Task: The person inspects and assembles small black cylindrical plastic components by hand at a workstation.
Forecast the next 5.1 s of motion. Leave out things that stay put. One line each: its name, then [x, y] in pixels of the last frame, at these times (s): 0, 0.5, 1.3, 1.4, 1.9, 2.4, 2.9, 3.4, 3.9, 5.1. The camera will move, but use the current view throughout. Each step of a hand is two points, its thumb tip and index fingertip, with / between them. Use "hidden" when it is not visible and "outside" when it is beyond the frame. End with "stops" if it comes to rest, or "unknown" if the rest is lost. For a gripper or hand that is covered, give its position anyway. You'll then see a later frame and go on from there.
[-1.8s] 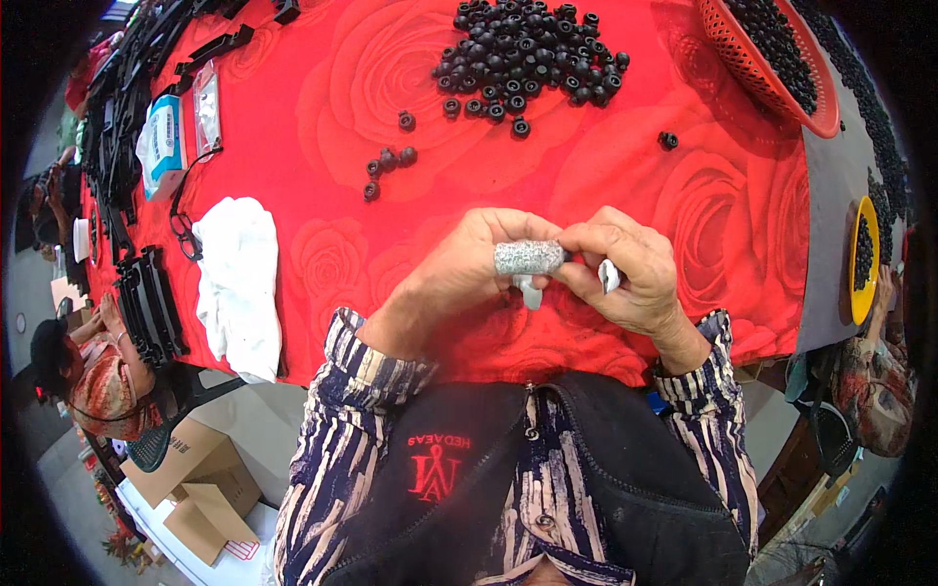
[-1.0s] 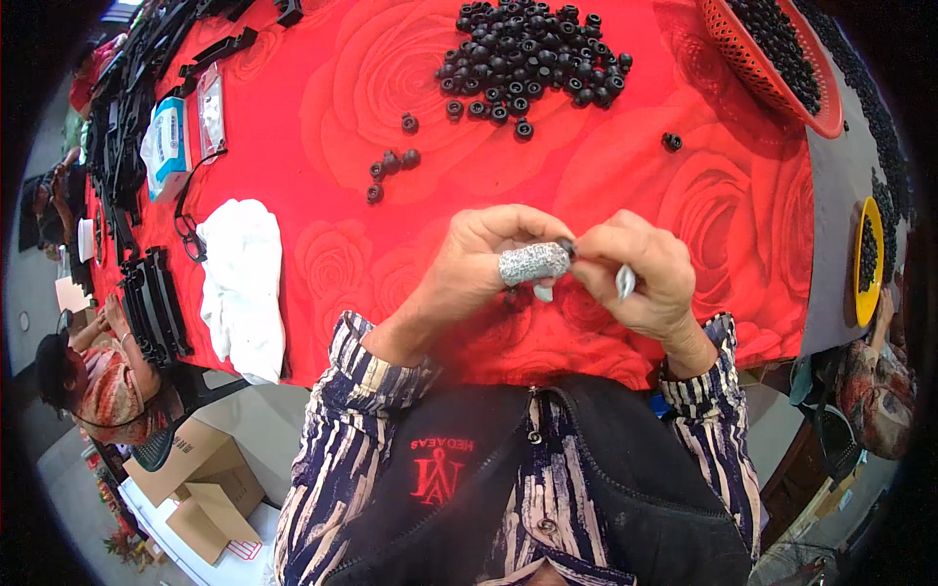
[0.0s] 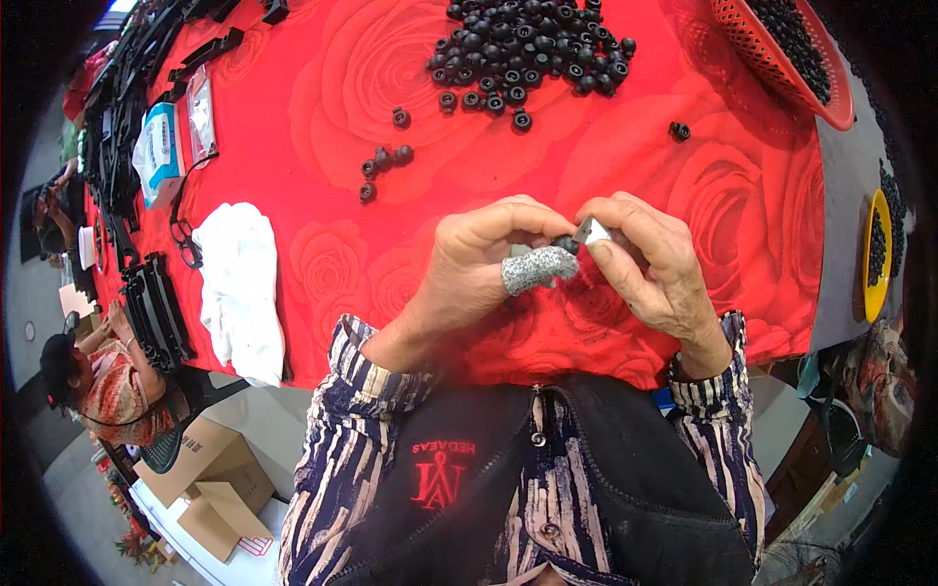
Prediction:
small blade with white-taped handle: [591, 231] [590, 232] [583, 237] [584, 231] [586, 224] [588, 223] [620, 232] [587, 270] [593, 267] [618, 174]
small black plastic cap: [566, 245] [565, 243] [563, 238] [561, 233] [561, 233] [559, 229] [560, 232] [558, 223] [555, 210] [545, 150]
left hand: [564, 267]/[570, 231] [563, 262]/[571, 229] [563, 251]/[565, 225] [562, 249]/[566, 223] [561, 249]/[567, 223] [559, 246]/[566, 216] [561, 261]/[556, 212] [563, 245]/[550, 211] [552, 226]/[542, 201] [546, 162]/[532, 144]
right hand: [597, 247]/[588, 220] [594, 251]/[587, 221] [586, 249]/[581, 227] [588, 242]/[584, 222] [590, 237]/[584, 214] [592, 235]/[586, 215] [592, 250]/[597, 212] [591, 269]/[574, 204] [588, 270]/[575, 203] [600, 176]/[597, 152]

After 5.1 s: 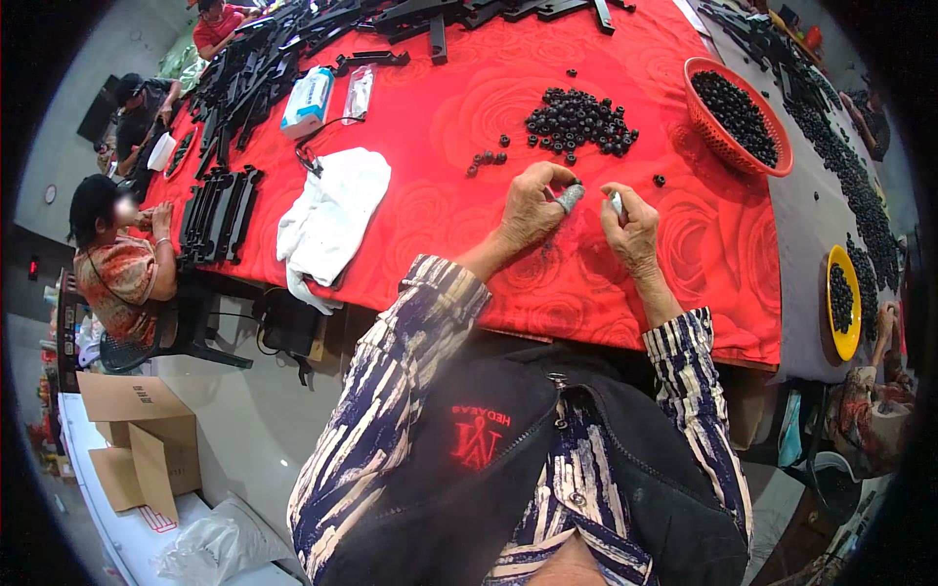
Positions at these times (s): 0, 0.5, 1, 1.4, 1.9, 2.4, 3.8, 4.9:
small blade with white-taped handle: [617, 205] [617, 200] [609, 205] [605, 211] [605, 216] [603, 235] [599, 236] [598, 224]
small black plastic cap: [504, 139] [504, 139] [504, 139] [522, 154] [547, 176] [574, 201] [491, 158] hidden
handful of black plastic caps: [485, 160] [485, 160] [485, 160] [485, 160] [485, 160] [485, 160] hidden [405, 198]
left hand: [576, 190]/[569, 179] [482, 159]/[468, 153] [498, 169]/[489, 157] [501, 155]/[506, 141] [547, 164]/[547, 156] [569, 217]/[564, 190] [498, 169]/[493, 154] [426, 209]/[391, 177]
right hand: [606, 205]/[606, 190] [608, 199]/[608, 187] [601, 205]/[604, 192] [599, 213]/[601, 197] [599, 219]/[598, 198] [593, 238]/[588, 200] [595, 243]/[585, 212] [593, 229]/[589, 209]

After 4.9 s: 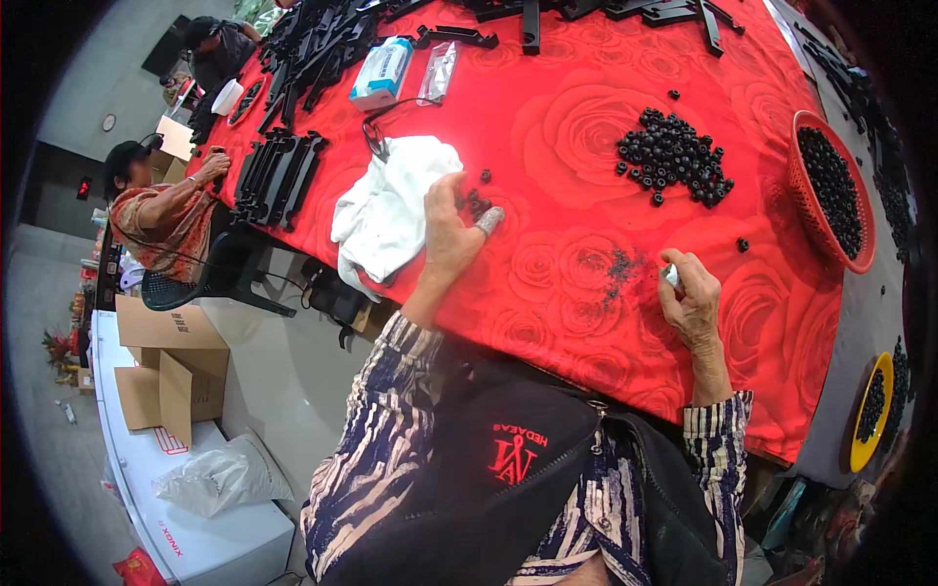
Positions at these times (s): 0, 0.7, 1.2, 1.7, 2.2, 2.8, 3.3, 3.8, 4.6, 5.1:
small blade with white-taped handle: [670, 274] [682, 267] [691, 260] [689, 262] [680, 262] [679, 256] [678, 265] [694, 258] [696, 245] [696, 244]
left hand: [495, 215]/[463, 175] [482, 248]/[481, 238] [419, 309]/[415, 299] [484, 380]/[462, 372] outside outside/[231, 579] unknown
right hand: [664, 277]/[665, 256] [671, 270]/[671, 249] [679, 256]/[680, 241] [681, 259]/[682, 245] [682, 263]/[682, 249] [672, 260]/[673, 246] [670, 267]/[671, 252] [682, 248]/[684, 242] [691, 247]/[696, 236] [690, 247]/[695, 233]

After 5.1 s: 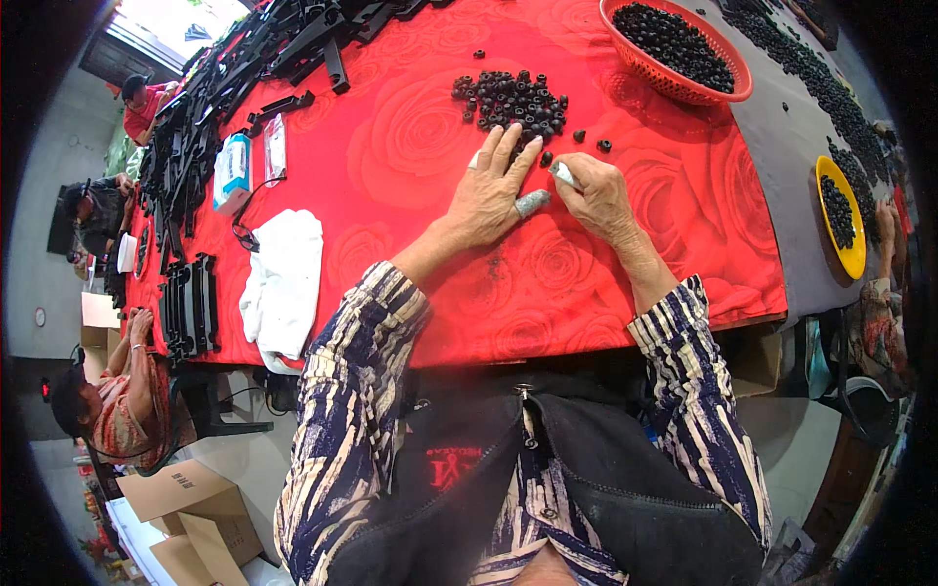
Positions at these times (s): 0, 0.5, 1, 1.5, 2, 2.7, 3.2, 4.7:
small blade with white-taped handle: [563, 173] [579, 167] [580, 167] [579, 171] [567, 192] [517, 224] [533, 239] [532, 201]
small black plastic cap: hidden hidden hidden hidden [482, 213] [499, 224] [507, 237] [490, 225]
left hand: [543, 198]/[534, 140] [567, 257]/[567, 192] [469, 210]/[464, 199] [503, 227]/[495, 211] [469, 213]/[478, 198] [486, 217]/[501, 211] [490, 234]/[509, 235] [483, 232]/[492, 216]
right hand: [558, 179]/[556, 163] [570, 172]/[570, 158] [571, 170]/[571, 158] [572, 170]/[572, 160] [563, 196]/[557, 178] [497, 241]/[483, 213] [512, 247]/[492, 221] [527, 223]/[516, 194]

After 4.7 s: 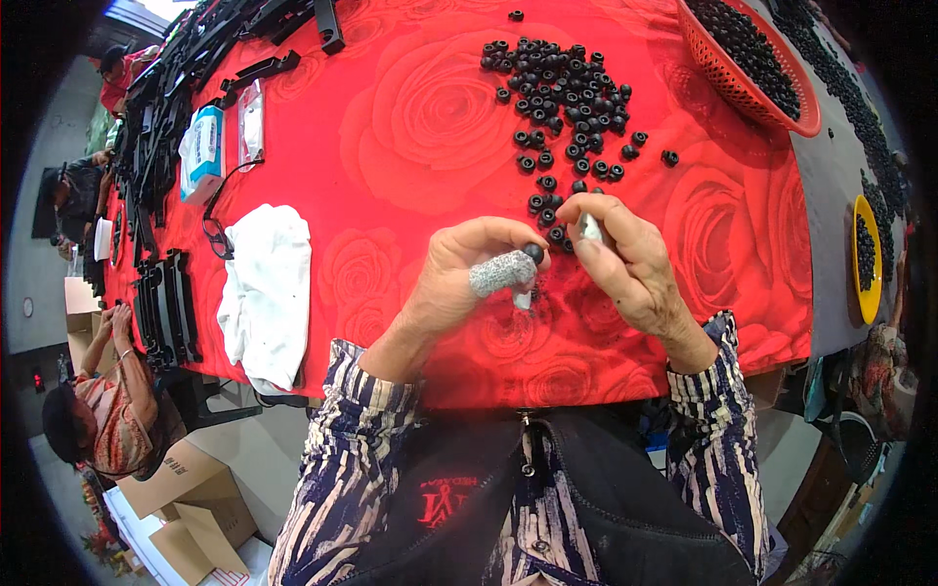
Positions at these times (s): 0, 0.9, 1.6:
small blade with white-taped handle: [589, 227] [564, 234] [555, 238]
right hand: [579, 255]/[569, 216] [558, 256]/[558, 220] [552, 257]/[551, 223]

